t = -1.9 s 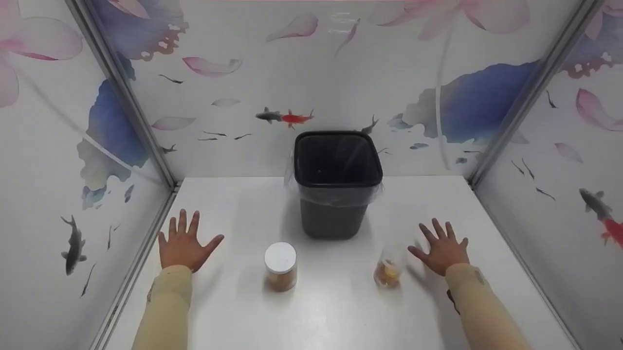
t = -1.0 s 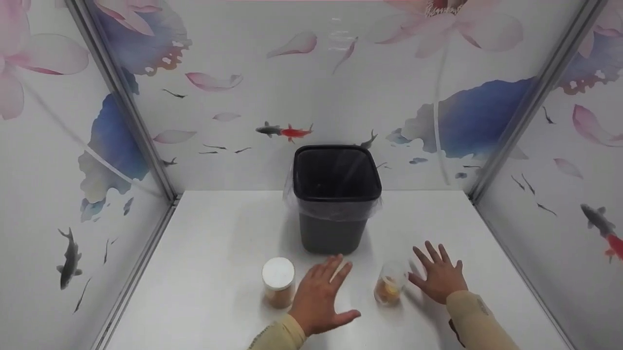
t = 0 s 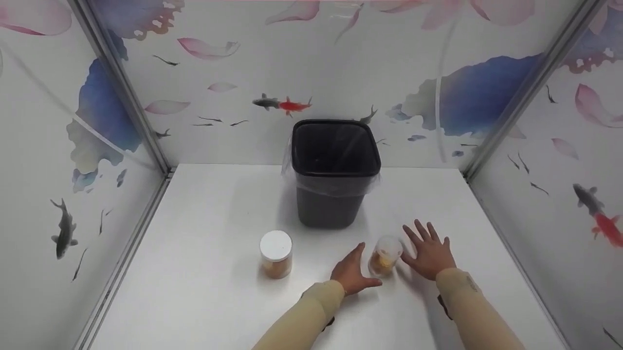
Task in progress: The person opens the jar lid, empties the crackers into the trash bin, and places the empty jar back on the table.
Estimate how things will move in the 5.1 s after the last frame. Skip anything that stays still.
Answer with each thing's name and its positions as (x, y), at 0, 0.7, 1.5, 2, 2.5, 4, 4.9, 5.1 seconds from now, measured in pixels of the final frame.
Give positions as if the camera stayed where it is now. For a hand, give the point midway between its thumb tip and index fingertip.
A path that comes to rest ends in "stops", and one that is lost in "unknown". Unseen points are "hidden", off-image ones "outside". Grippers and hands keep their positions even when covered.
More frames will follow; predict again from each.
left hand: (375, 262) (385, 260) stops
right hand: (405, 239) (405, 246) (388, 246) (384, 243) (383, 242) (383, 244) stops

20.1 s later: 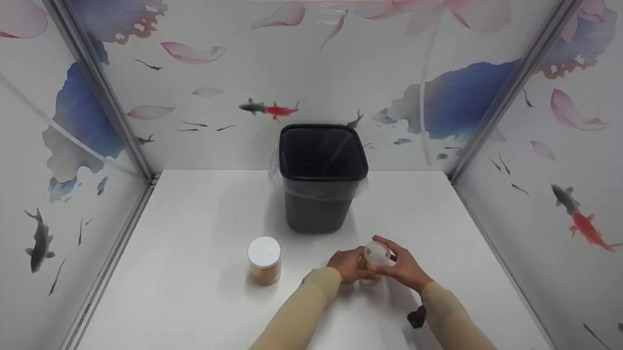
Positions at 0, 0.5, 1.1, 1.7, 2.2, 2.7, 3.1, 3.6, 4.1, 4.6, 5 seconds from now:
translucent round jar lid: (378, 253) (377, 252) (377, 252) (378, 252) (378, 252) (379, 252) (378, 252) (379, 249) (389, 247) (406, 248) (405, 258)
right hand: (375, 252) (375, 252) (375, 251) (377, 252) (376, 252) (376, 252) (377, 251) (379, 248) (388, 245) (404, 245) (407, 255)

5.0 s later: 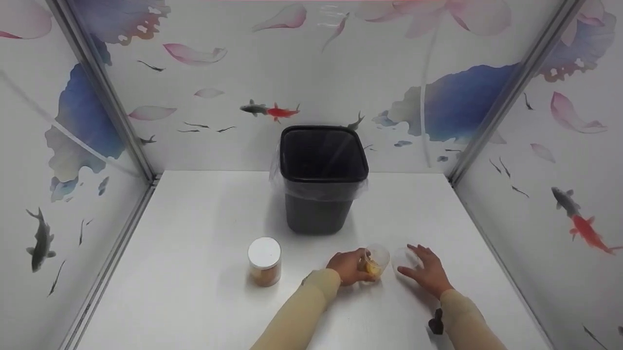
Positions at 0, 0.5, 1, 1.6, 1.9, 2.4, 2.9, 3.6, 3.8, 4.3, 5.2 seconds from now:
clear plastic jar with crackers: (373, 264) (372, 265) (373, 265) (373, 265) (373, 265) (372, 264) (373, 264) (370, 264) (365, 259) (308, 206) (297, 143)
left hand: (376, 267) (376, 267) (376, 267) (376, 267) (377, 267) (376, 267) (376, 268) (375, 265) (372, 261) (319, 209) (298, 145)
right hand: (407, 257) (405, 264) (405, 264) (416, 250) (408, 223) (379, 186) (367, 170) unknown

